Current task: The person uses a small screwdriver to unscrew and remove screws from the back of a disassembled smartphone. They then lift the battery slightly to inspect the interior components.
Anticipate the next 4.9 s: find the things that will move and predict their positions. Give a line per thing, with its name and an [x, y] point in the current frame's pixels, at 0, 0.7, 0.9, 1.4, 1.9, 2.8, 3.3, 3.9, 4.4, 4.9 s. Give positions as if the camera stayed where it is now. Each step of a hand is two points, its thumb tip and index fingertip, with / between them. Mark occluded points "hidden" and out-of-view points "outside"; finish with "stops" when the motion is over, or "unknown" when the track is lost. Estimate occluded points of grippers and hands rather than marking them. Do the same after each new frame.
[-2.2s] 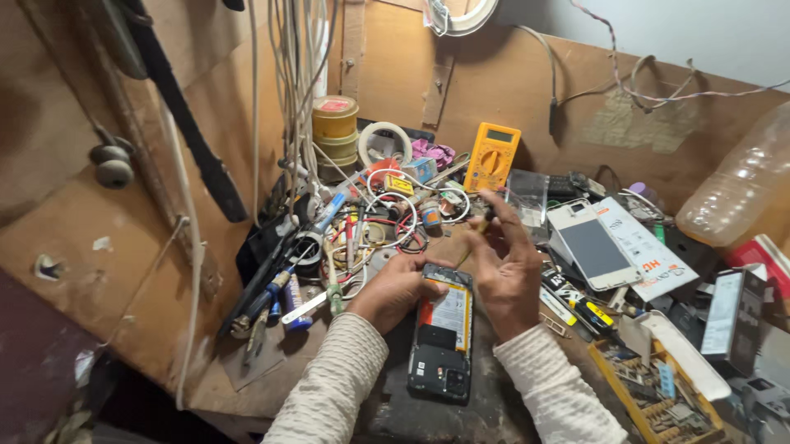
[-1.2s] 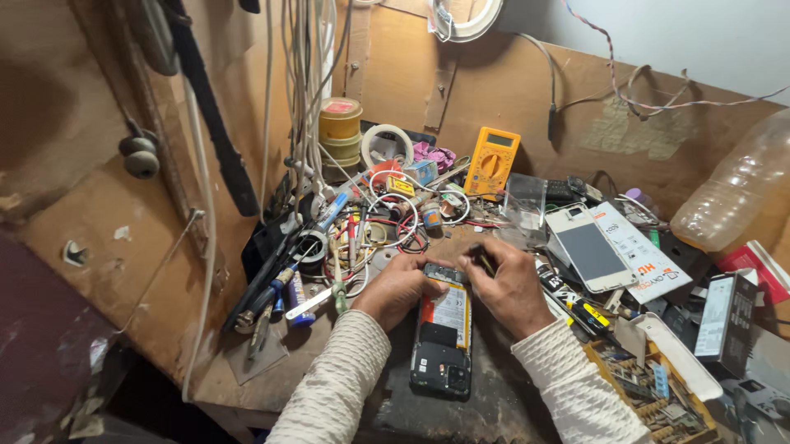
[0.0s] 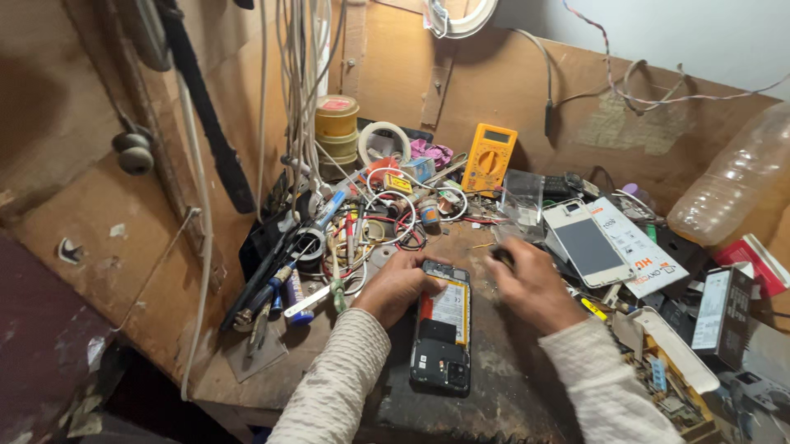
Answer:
small brass-colored screwdriver: [502, 257] [526, 276] [533, 258] [507, 248] [495, 252] [496, 252] [496, 253] [487, 250] stops
right hand: [490, 262]/[496, 256] [506, 279]/[513, 266] [521, 261]/[515, 248] [508, 241]/[529, 213] [496, 242]/[514, 218] [498, 242]/[518, 221] [494, 242]/[515, 221] [470, 255]/[504, 213] [483, 252]/[512, 211] [491, 243]/[508, 206]

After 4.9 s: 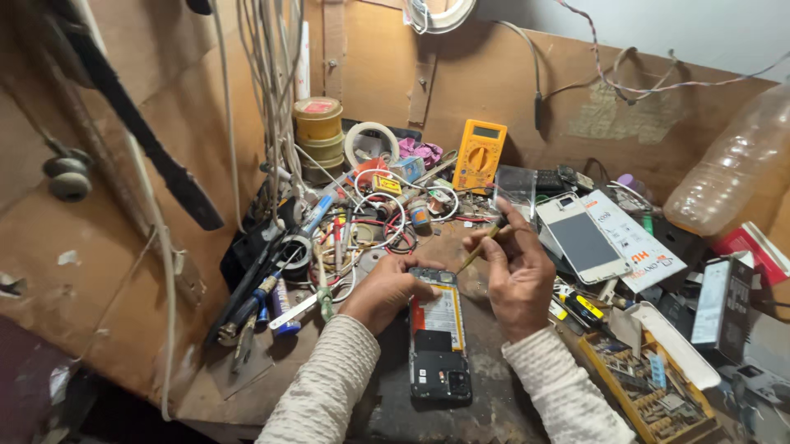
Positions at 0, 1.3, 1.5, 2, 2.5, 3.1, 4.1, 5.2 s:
small brass-colored screwdriver: [481, 245] [482, 246] [481, 247] [501, 232] [480, 270] [468, 263] [494, 271] [529, 250]
opened black smartphone with exposed battery: [438, 334] [440, 332] [440, 332] [441, 331] [442, 331] [442, 331] [442, 330] [439, 311]
left hand: [434, 296]/[445, 272] [435, 293]/[442, 269] [435, 291]/[442, 269] [435, 291]/[443, 268] [437, 291]/[443, 269] [438, 292]/[443, 270] [431, 296]/[435, 267] [431, 274]/[433, 255]
right hand: [483, 241]/[499, 202] [477, 244]/[499, 197] [471, 240]/[494, 202] [491, 234]/[496, 204] [458, 273]/[469, 266] [463, 274]/[473, 268] [488, 276]/[495, 268] [526, 247]/[516, 242]

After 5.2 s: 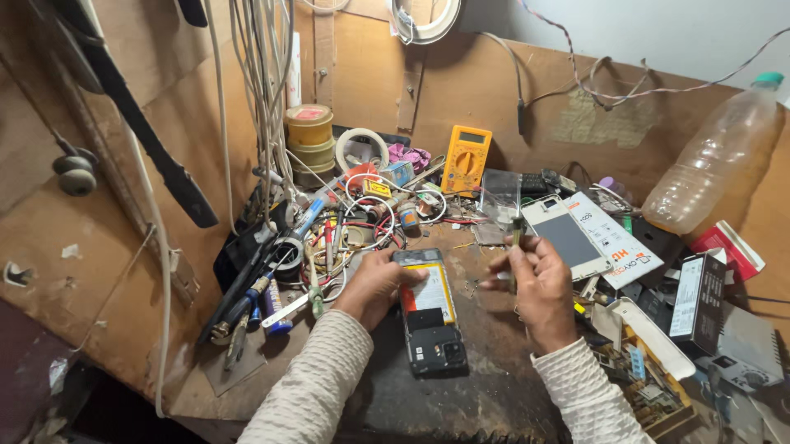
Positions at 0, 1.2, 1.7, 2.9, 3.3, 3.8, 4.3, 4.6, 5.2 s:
small brass-colored screwdriver: [516, 250] [470, 249] [460, 251] [462, 256] [466, 252] [460, 248] stops
opened black smartphone with exposed battery: [430, 312] [432, 326] [434, 327] [432, 331] [431, 330] stops
left hand: [422, 276]/[423, 257] [430, 287]/[431, 268] stops
right hand: [512, 247]/[503, 243] [464, 250]/[487, 216] [444, 257]/[471, 214] [444, 265]/[475, 220] [456, 255]/[483, 212] [459, 242]/[472, 206] [460, 247]/[474, 211] [466, 241]/[475, 207] [458, 239]/[471, 203]

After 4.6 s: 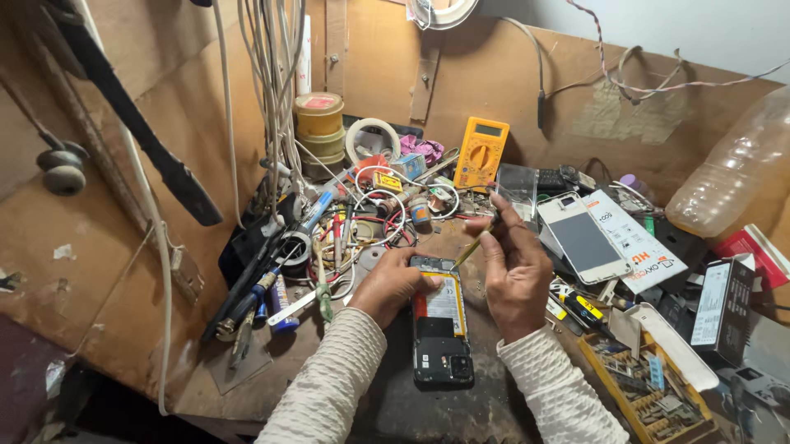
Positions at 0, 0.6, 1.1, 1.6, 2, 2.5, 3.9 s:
right hand: [479, 237]/[490, 202] [471, 234]/[487, 198] [469, 240]/[484, 205] [473, 241]/[493, 199] [473, 240]/[488, 199] [466, 236]/[484, 197] [482, 244]/[506, 211]

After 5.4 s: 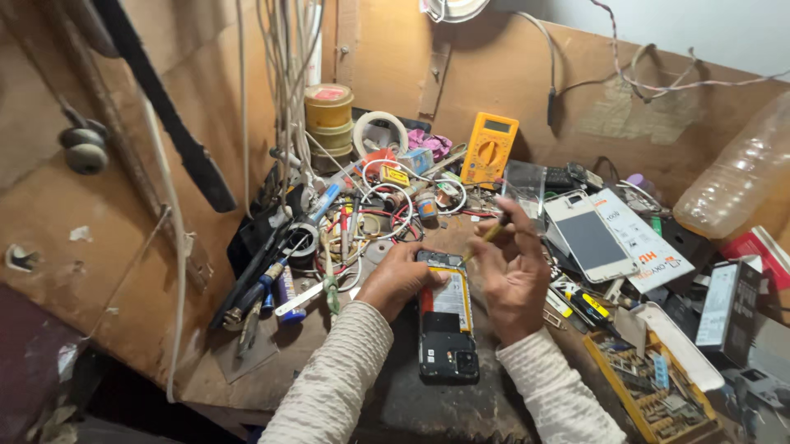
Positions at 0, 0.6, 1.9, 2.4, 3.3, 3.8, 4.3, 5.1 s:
small brass-colored screwdriver: [485, 238] [486, 239] [466, 233] [476, 236] [469, 237] [473, 240] [469, 239] [464, 237]
right hand: [475, 243]/[505, 202] [481, 238]/[507, 196] [455, 238]/[485, 198] [467, 236]/[500, 199] [457, 242]/[488, 205] [464, 242]/[493, 208] [453, 246]/[487, 207] [444, 247]/[479, 200]

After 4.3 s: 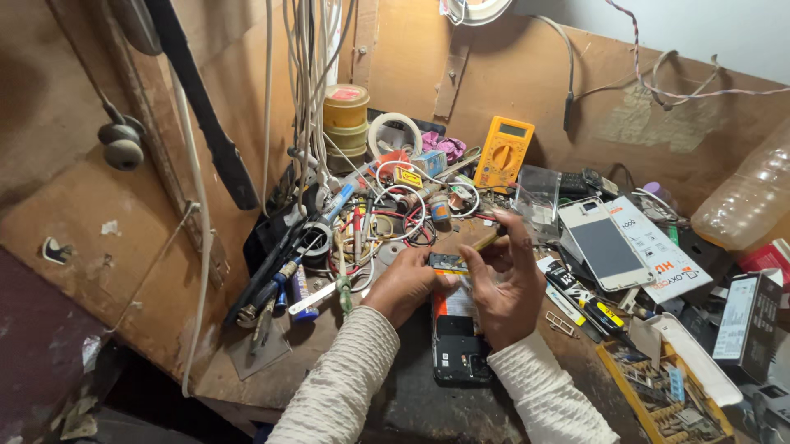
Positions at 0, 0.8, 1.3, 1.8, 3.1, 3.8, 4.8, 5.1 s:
small brass-colored screwdriver: [483, 243] [477, 241] [480, 242] [480, 240] [519, 248] [512, 248] [499, 242] [503, 245]
right hand: [466, 250]/[502, 211] [457, 250]/[493, 204] [462, 254]/[494, 210] [460, 249]/[492, 208] [512, 247]/[552, 212] [503, 250]/[539, 216] [482, 246]/[498, 226] [488, 249]/[501, 228]

